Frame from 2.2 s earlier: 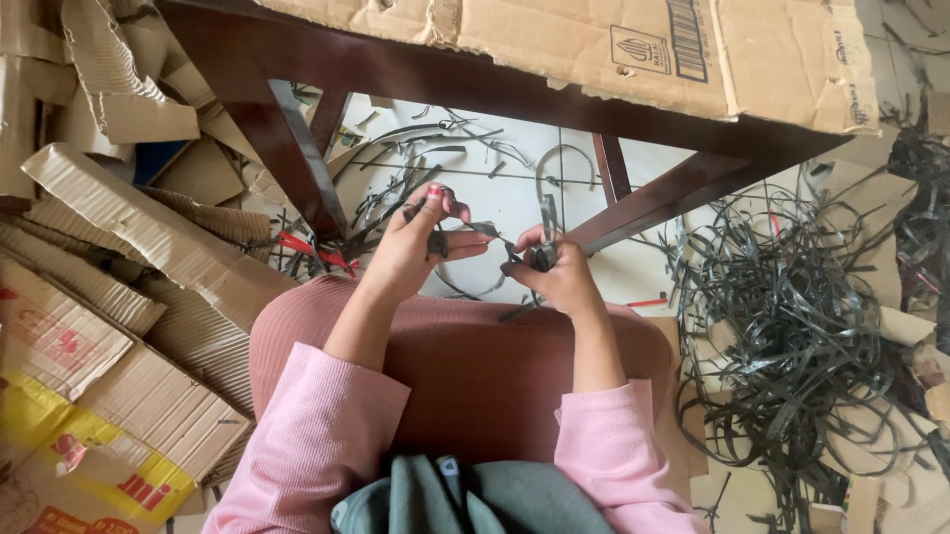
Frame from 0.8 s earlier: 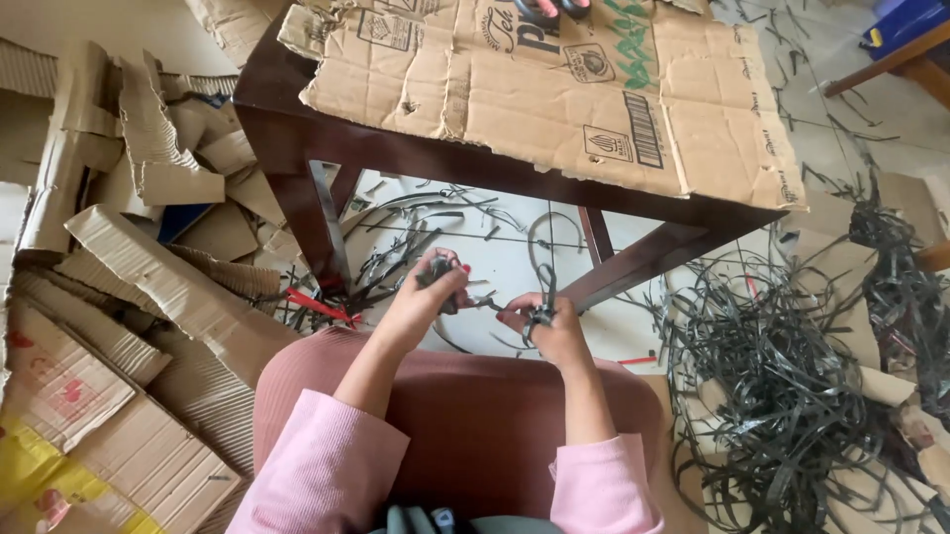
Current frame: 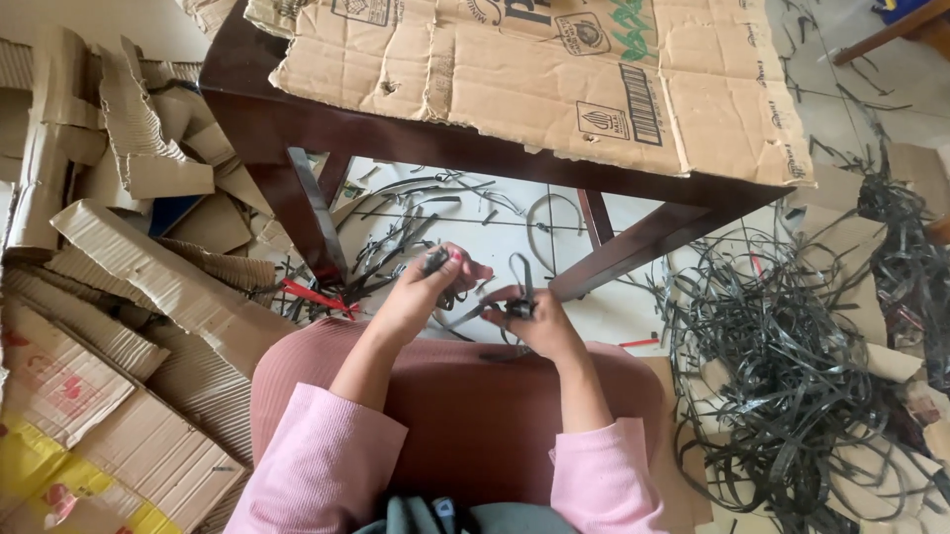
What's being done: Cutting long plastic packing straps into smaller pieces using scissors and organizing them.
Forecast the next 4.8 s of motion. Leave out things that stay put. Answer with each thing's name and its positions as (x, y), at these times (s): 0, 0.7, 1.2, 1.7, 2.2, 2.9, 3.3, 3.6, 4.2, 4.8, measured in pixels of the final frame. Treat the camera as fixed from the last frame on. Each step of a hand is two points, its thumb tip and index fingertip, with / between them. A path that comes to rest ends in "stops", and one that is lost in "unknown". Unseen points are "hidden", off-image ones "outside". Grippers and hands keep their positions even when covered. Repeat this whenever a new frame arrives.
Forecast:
long black plastic strap: (484, 301) (492, 287) (491, 290) (504, 306) (501, 300) (488, 271) (490, 274) (489, 275) (489, 294) (498, 290)
left hand: (466, 254)/(480, 267) (472, 268)/(482, 265) (488, 310)/(483, 265) (487, 307)/(484, 303) (478, 292)/(479, 287) (462, 276)/(472, 268) (471, 280)/(478, 274) (473, 282)/(482, 275) stops
right hand: (481, 320)/(488, 306) (507, 296)/(524, 280) (508, 282)/(507, 289) (534, 278)/(530, 293) (550, 273)/(541, 287) (488, 308)/(488, 299) (500, 300)/(505, 263) (488, 327)/(505, 253) (516, 312)/(514, 317) (563, 294)/(557, 281)

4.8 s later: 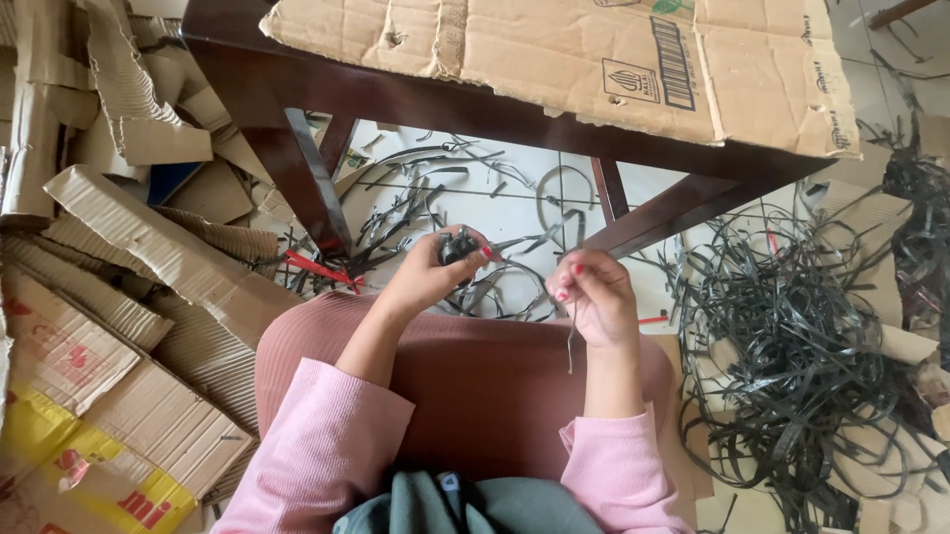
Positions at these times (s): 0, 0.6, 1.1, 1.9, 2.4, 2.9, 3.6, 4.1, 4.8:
long black plastic strap: (509, 264) (505, 261) (512, 268) (496, 256) (514, 256) (511, 259) (507, 269) (500, 262) (490, 303)
left hand: (488, 259)/(489, 253) (508, 262)/(506, 256) (513, 268)/(517, 263) (506, 246)/(506, 236) (516, 257)/(516, 248) (523, 265)/(519, 240) (507, 273)/(521, 273) (492, 272)/(498, 283) (476, 329)/(482, 322)
right hand: (577, 269)/(570, 256) (523, 261)/(517, 258) (507, 270)/(502, 286) (476, 282)/(482, 318) (519, 260)/(526, 240) (523, 246)/(522, 238) (502, 297)/(500, 292) (485, 295)/(482, 295) (473, 336)/(461, 345)

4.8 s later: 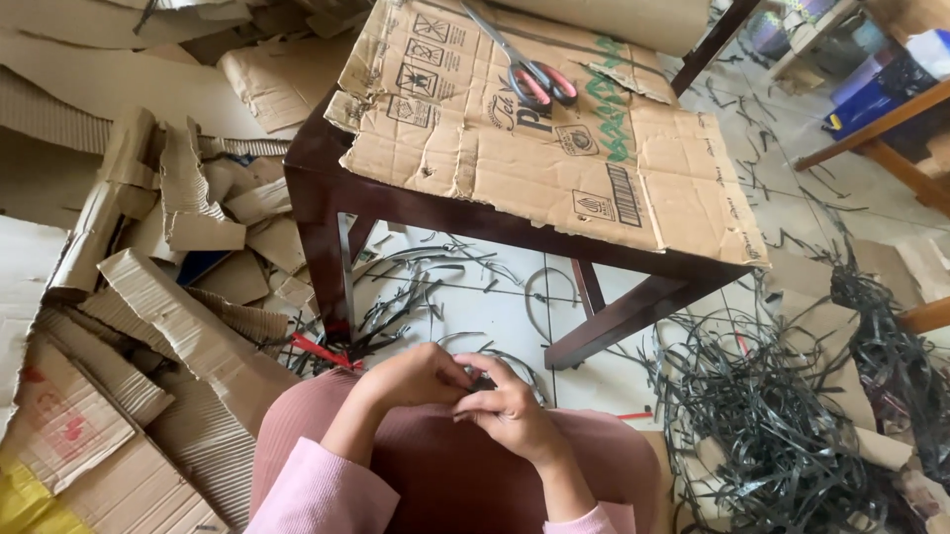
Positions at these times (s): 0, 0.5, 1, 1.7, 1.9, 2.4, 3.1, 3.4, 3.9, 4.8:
long black plastic strap: (481, 380) (477, 374) (509, 373) (509, 360) (505, 361) (503, 361) (488, 372) (483, 376) (486, 370) (474, 367)
left hand: (467, 405)/(472, 399) (478, 371)/(480, 369) (505, 359)/(505, 354) (506, 355)/(507, 350) (503, 353)/(504, 348) (497, 352)/(505, 345) (496, 345)/(499, 340) (487, 341)/(487, 342) (503, 355)/(505, 348) (480, 327)/(482, 331)
right hand: (465, 408)/(454, 416) (478, 380)/(471, 379) (523, 357)/(514, 358) (516, 351)/(512, 350) (512, 356)/(509, 353) (507, 355)/(508, 360) (501, 351)/(498, 351) (486, 364)/(488, 360) (484, 364)/(486, 362) (483, 407)/(463, 347)

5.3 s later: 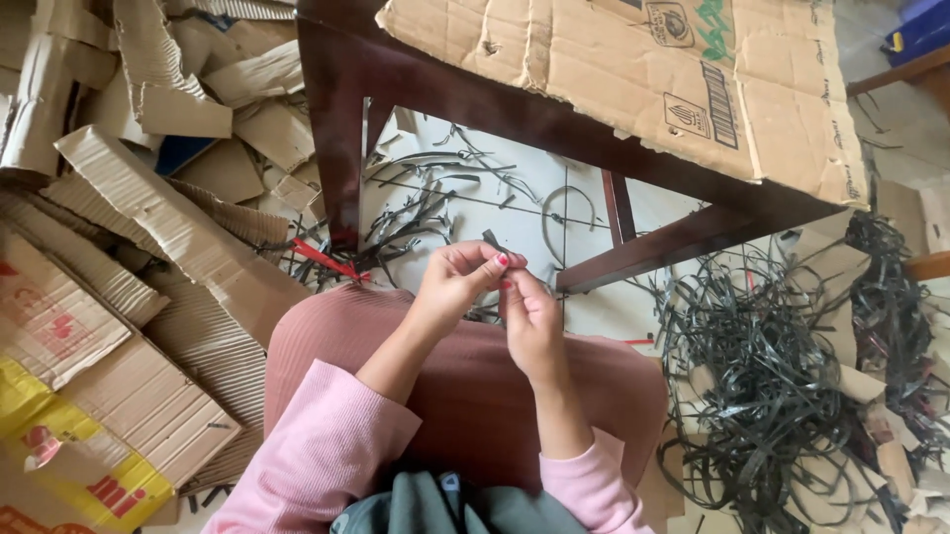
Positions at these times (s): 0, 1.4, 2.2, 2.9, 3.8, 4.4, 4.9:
long black plastic strap: (500, 260) (469, 311) (588, 303) (556, 38) outside outside outside
left hand: (516, 255)/(518, 263) (487, 277)/(478, 256) (434, 284)/(445, 291) outside outside (181, 74)/(189, 64) (163, 15)/(180, 9)
right hand: (507, 281)/(490, 283) (480, 328)/(464, 324) (726, 326)/(692, 327) outside (638, 71)/outside (444, 15)/outside outside

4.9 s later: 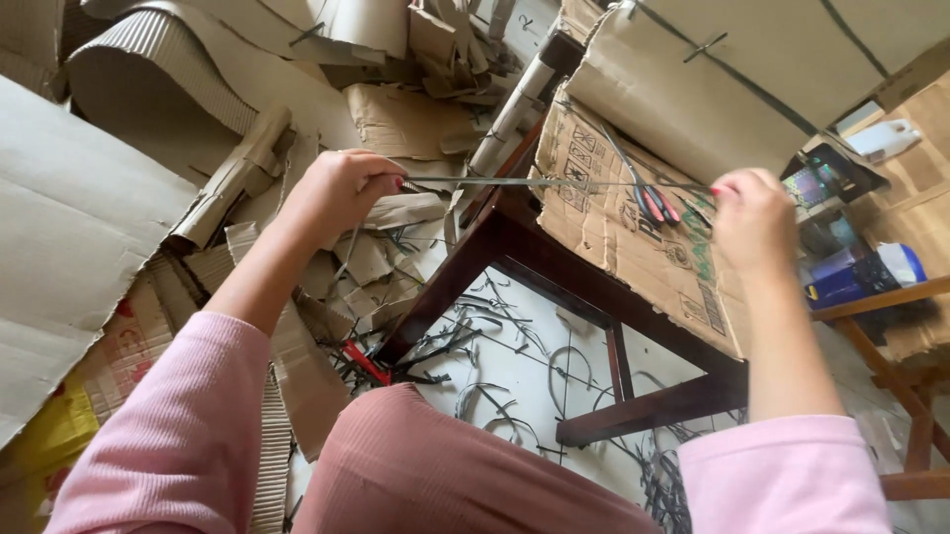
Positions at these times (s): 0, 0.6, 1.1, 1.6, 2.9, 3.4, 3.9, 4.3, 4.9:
long black plastic strap: (542, 182) (512, 177) (516, 171) (513, 172) (528, 173) (517, 167) (532, 173) stops
left hand: (395, 178)/(402, 176) (427, 185)/(435, 183) (384, 213)/(386, 213) (315, 252)/(311, 262) (343, 238)/(359, 236) (371, 221)/(384, 219) (395, 256)/(404, 256) (398, 257)/(393, 254) (385, 227)/(381, 213)
right hand: (725, 190)/(716, 193) (567, 194)/(570, 160) (654, 190)/(646, 189) (669, 211)/(668, 212) (672, 219)/(668, 217) (667, 220)/(665, 215) (688, 208)/(692, 193) (476, 388)/(472, 376) (467, 337)/(461, 337)

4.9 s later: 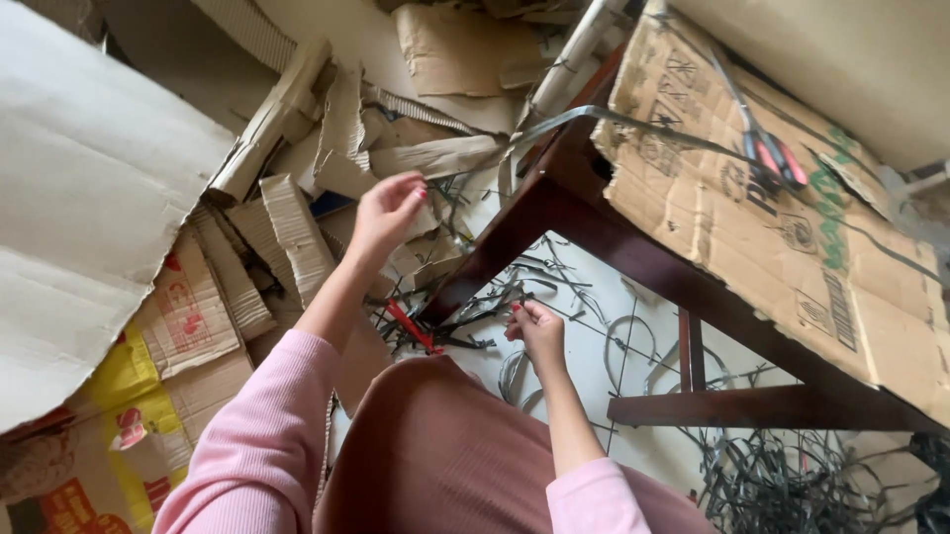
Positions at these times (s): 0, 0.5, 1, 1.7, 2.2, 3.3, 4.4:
long black plastic strap: (601, 113) (641, 140) (712, 196) (686, 177) (680, 181) (700, 191) (704, 191)
left hand: (425, 188)/(422, 171) (609, 151)/(610, 114) (675, 201)/(649, 165) (652, 403)/(663, 387) (589, 341)/(590, 336) (573, 335)/(583, 330) (576, 331)/(606, 306)
right hand: (516, 306)/(511, 306) (542, 317)/(537, 315) (642, 366)/(634, 361) (676, 420)/(672, 417) (669, 460)/(679, 447) (603, 369)/(600, 360) (733, 464)/(737, 452)

